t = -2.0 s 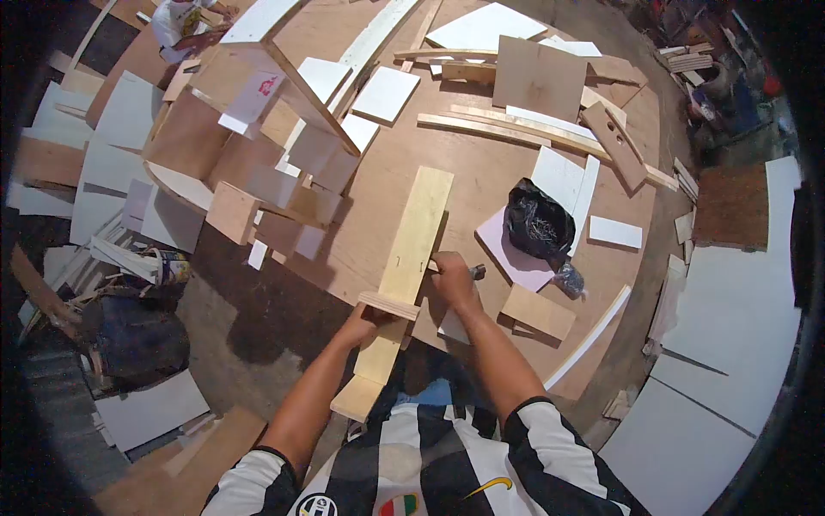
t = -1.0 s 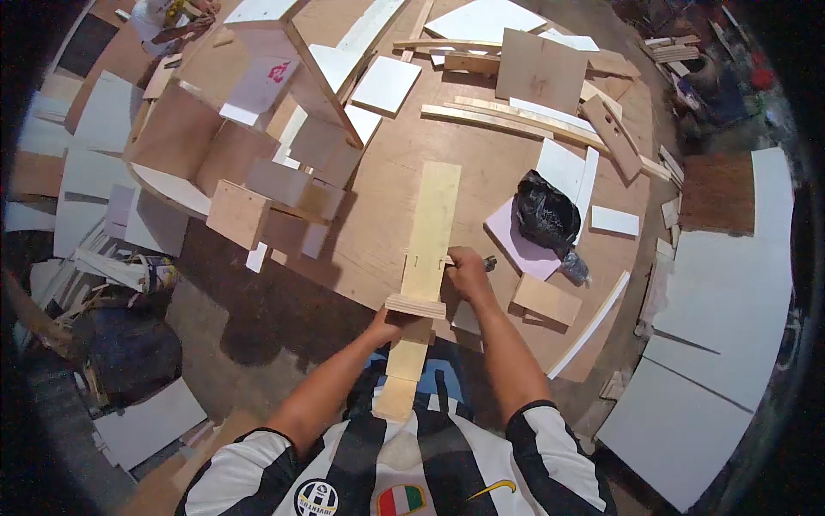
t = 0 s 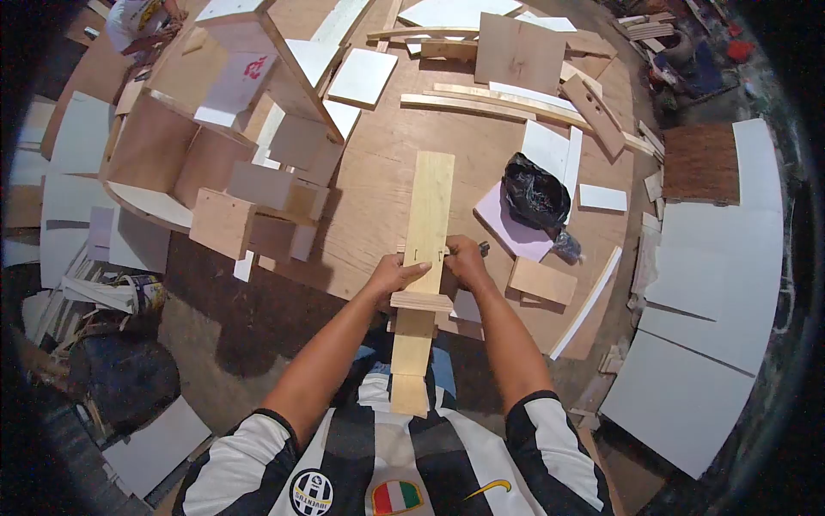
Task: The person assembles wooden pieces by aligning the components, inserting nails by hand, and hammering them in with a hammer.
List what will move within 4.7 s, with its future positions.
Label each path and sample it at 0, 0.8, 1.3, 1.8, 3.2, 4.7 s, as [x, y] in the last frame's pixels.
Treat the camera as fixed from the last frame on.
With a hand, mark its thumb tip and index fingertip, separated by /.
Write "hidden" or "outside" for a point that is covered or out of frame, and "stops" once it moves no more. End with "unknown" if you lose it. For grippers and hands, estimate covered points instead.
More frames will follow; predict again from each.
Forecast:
left hand: [428, 267]/[427, 265] [428, 264]/[426, 262] [427, 264]/[421, 267] [426, 264]/[423, 264] [425, 269]/[425, 264] [430, 267]/[411, 236]

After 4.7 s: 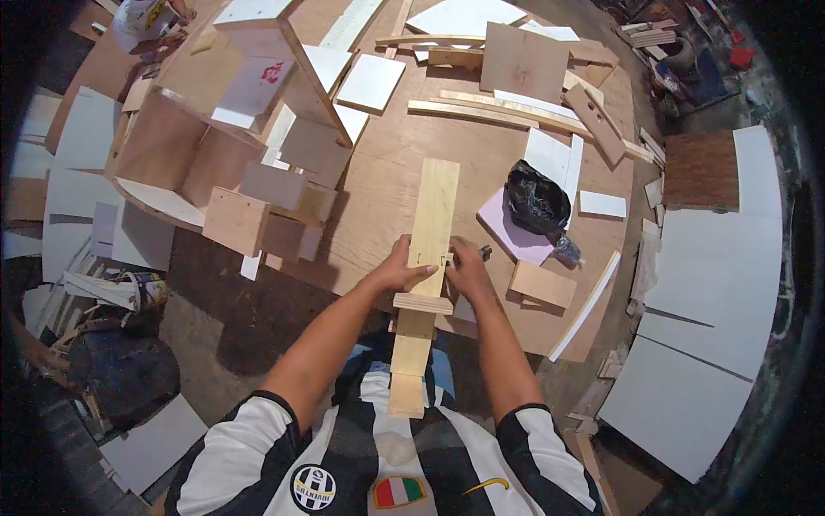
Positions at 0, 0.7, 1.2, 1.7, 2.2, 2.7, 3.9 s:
hammer: [482, 255] [490, 271] [482, 275] [481, 277] [491, 280] [467, 273] [456, 273]
right hand: [445, 267]/[441, 248] [488, 290]/[498, 283] [474, 303]/[491, 274] [475, 301]/[488, 276] [483, 299]/[504, 275] [465, 299]/[473, 270] [465, 298]/[469, 269]

